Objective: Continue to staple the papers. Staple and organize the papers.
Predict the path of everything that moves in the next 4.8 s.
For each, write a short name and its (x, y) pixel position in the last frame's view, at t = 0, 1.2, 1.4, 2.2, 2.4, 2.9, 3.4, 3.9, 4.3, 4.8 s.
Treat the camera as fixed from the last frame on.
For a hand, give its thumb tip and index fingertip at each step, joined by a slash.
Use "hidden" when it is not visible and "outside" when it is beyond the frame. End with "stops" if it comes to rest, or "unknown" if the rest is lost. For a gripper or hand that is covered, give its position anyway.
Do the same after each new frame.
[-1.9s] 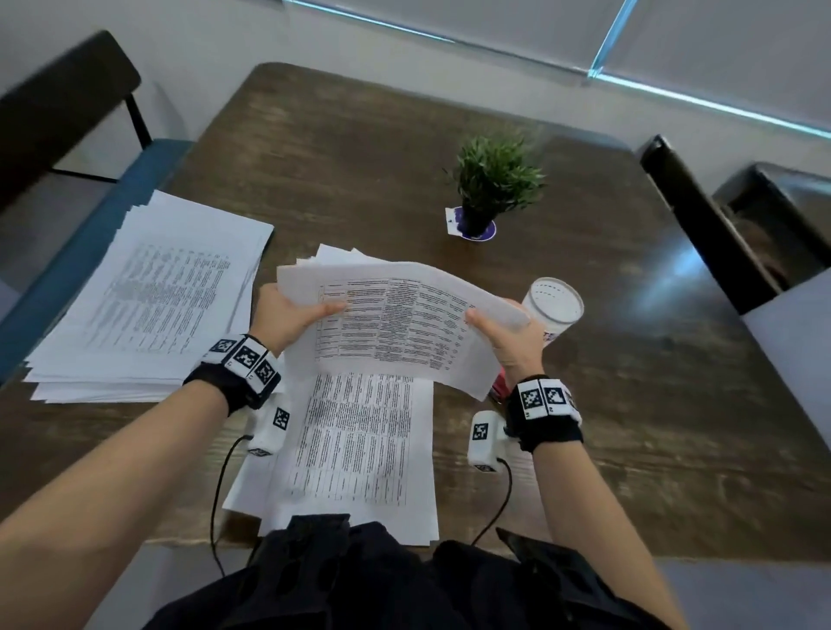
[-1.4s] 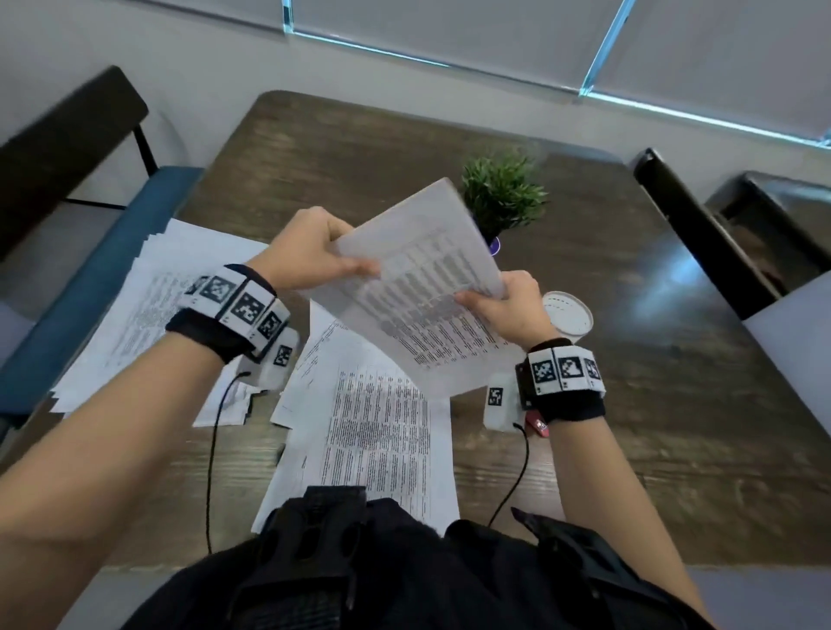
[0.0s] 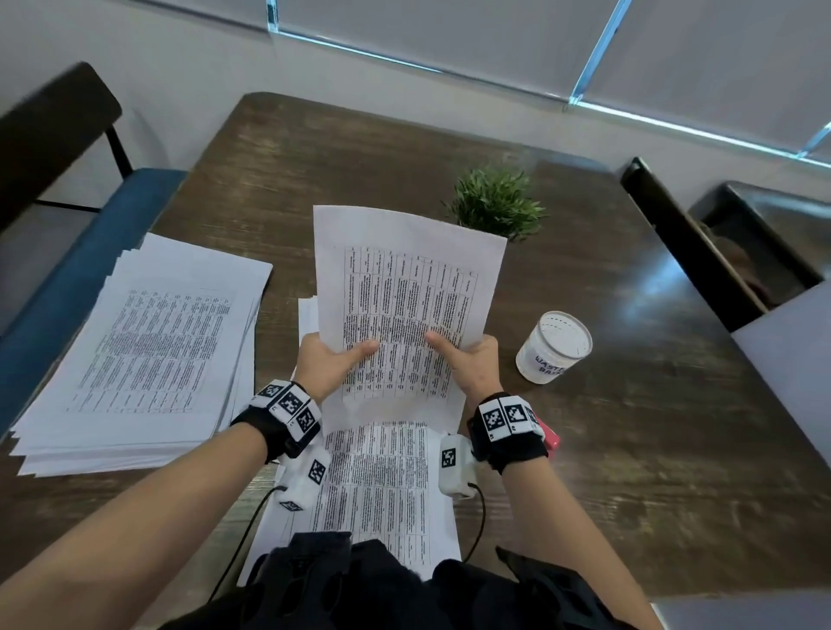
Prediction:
set of printed sheets: (400, 318) (394, 455) (394, 453) (404, 466) (404, 472) (381, 456) (367, 399) (344, 323) (338, 323) (219, 320)
red stapler: (547, 435) (516, 317) (506, 323) (477, 313) (479, 316) (494, 332) (480, 392) stops
left hand: (379, 341)/(343, 354) (383, 453)/(336, 410) (383, 456)/(339, 421) (386, 462)/(364, 445) (388, 468)/(372, 449) (365, 433)/(359, 430) (327, 375)/(326, 379) (285, 321)/(285, 312) (286, 359)/(276, 349) (140, 375)/(124, 353)
right hand: (430, 336)/(438, 324) (483, 313)/(502, 316) (483, 307)/(493, 309) (473, 292)/(460, 307) (469, 290)/(458, 313) (486, 324)/(501, 334) (475, 386)/(482, 391) (420, 351)/(400, 374) (394, 356)/(389, 358) (356, 380)/(360, 369)

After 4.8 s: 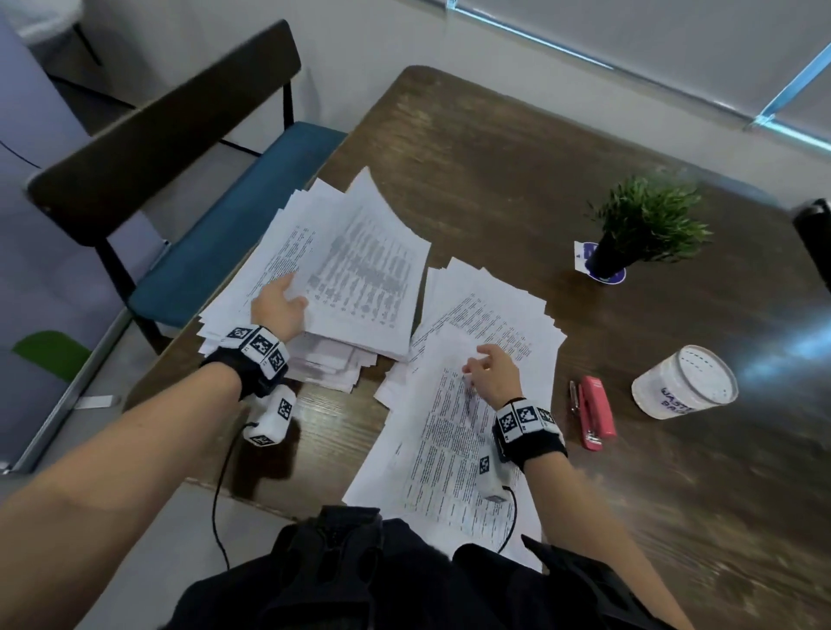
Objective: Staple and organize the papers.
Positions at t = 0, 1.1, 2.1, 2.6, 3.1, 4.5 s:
set of printed sheets: (361, 269) (319, 277) stops
red stapler: (593, 410) (593, 410) (580, 392) (550, 381) (532, 389) (535, 396)
left hand: (301, 299)/(290, 276) (432, 368)/(440, 352) (456, 364)/(449, 337) (460, 343)/(457, 344) (450, 325)/(451, 322) (547, 325)/(547, 317)
right hand: (473, 357)/(476, 348) (518, 368)/(522, 351) (579, 398)/(594, 382) (554, 390)/(562, 365) (537, 404)/(543, 375) (568, 356)/(544, 349)

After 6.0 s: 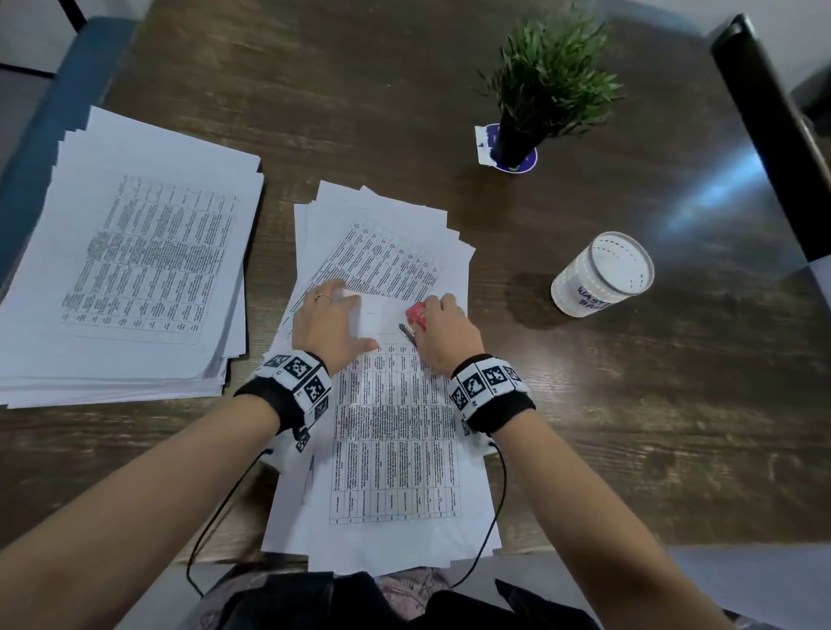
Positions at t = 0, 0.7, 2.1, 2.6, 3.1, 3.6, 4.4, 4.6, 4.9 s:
red stapler: (417, 322) (376, 306) (362, 277) (368, 314) (364, 306) (364, 304) (352, 278) (368, 286) (382, 320)
left hand: (378, 340)/(355, 293) (376, 352)/(351, 294) (374, 352)/(349, 293) (361, 350)/(334, 295) stops
right hand: (412, 318)/(427, 304) (376, 297)/(393, 297) (364, 274)/(382, 269) (371, 313)/(393, 305) (365, 304)/(386, 294) (370, 305)/(389, 293) (355, 277)/(376, 267) (371, 282)/(393, 278) (385, 315)/(407, 315)

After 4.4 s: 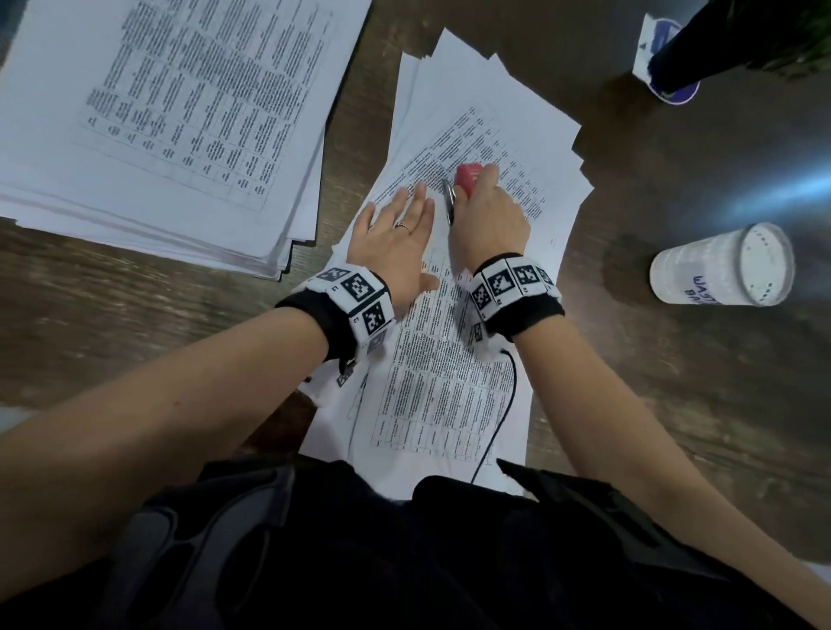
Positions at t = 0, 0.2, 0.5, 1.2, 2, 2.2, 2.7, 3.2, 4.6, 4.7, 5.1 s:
red stapler: (465, 186) (482, 202) (482, 248) (459, 219) (460, 211) (454, 196) (456, 191) (457, 232) (493, 249) (513, 239) (549, 262)
left hand: (440, 274)/(427, 196) (442, 276)/(424, 194) (439, 274)/(426, 194) (422, 269)/(424, 205) (422, 264)/(426, 203) (425, 265)/(424, 210) (425, 267)/(423, 209) (428, 266)/(422, 225) (425, 229)/(430, 238) (412, 222)/(419, 228) (414, 233)/(420, 235)
right hand: (458, 183)/(482, 177) (476, 196)/(498, 198) (479, 241)/(499, 247) (456, 218)/(478, 221) (455, 211)/(478, 213) (451, 196)/(472, 192) (451, 192)/(474, 188) (473, 201)/(476, 221) (524, 224)/(516, 252) (539, 218)/(535, 248) (483, 213)/(478, 204)

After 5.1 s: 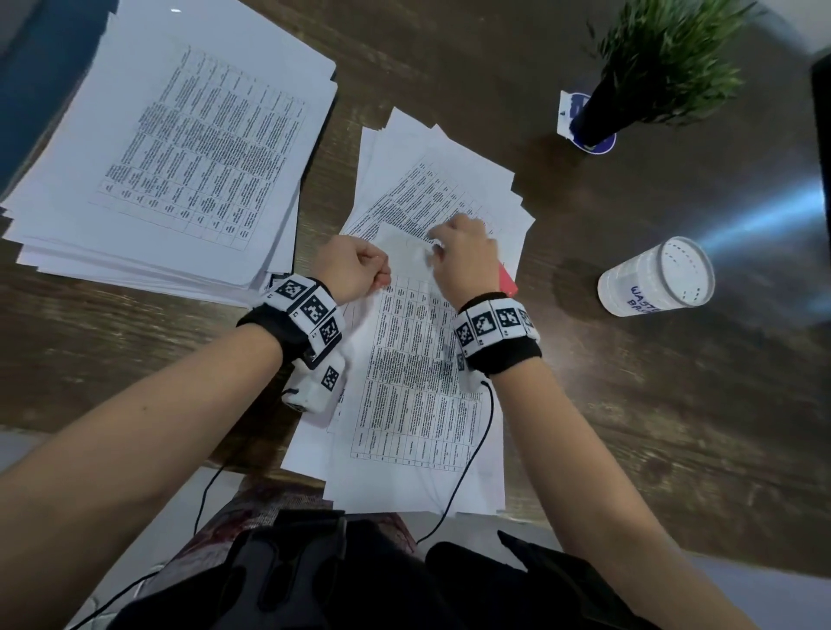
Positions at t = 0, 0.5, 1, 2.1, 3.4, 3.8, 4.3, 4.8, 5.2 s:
red stapler: (504, 279) (504, 279) (504, 279) (504, 279) (504, 279) (504, 279) (504, 279) (488, 259) (580, 293)
left hand: (377, 262)/(384, 265) (386, 275)/(387, 268) (383, 274)/(389, 269) (404, 226)/(391, 225) (690, 257)/(700, 255) (686, 271)/(696, 267) (609, 257)/(612, 249) (432, 265)/(430, 228) (419, 315)/(414, 228)
right hand: (436, 242)/(431, 237) (414, 263)/(416, 254) (421, 249)/(409, 249) (448, 218)/(443, 217) (695, 303)/(700, 292) (689, 300)/(686, 295) (637, 310)/(639, 298) (493, 275)/(499, 275) (581, 303)/(584, 311)

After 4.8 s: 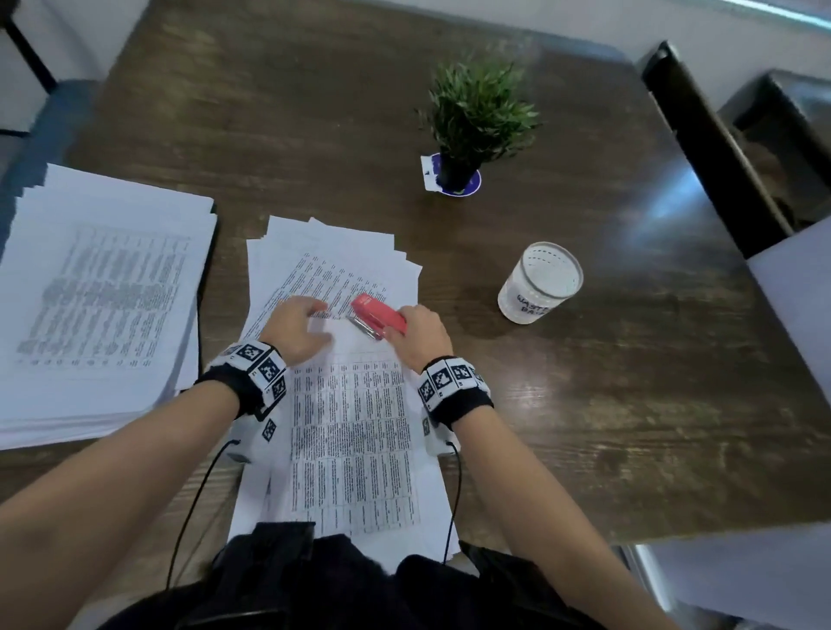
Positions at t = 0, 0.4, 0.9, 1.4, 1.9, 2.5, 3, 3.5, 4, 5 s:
red stapler: (378, 316) (470, 318) (464, 314) (458, 325) (447, 345) stops
set of printed sheets: (351, 439) (351, 439) (352, 444) (344, 339) (345, 178) (327, 253) (311, 200) (326, 213) (332, 260) (317, 283)
left hand: (331, 336)/(324, 305) (329, 385)/(311, 309) (321, 376)/(320, 322) (343, 325)/(332, 293) (323, 215)/(295, 184) (284, 185)/(267, 168) (246, 88)/(216, 81) (282, 169)/(262, 185) (293, 197)/(280, 177) (279, 260)/(264, 254)
right hand: (387, 327)/(397, 326) (476, 327)/(485, 333) (431, 332)/(446, 308) (388, 277)/(400, 255) (400, 226)/(416, 204) (397, 211)/(411, 193) (387, 186)/(391, 172) (389, 196)/(424, 162) (374, 221)/(405, 187) (411, 262)/(424, 266)

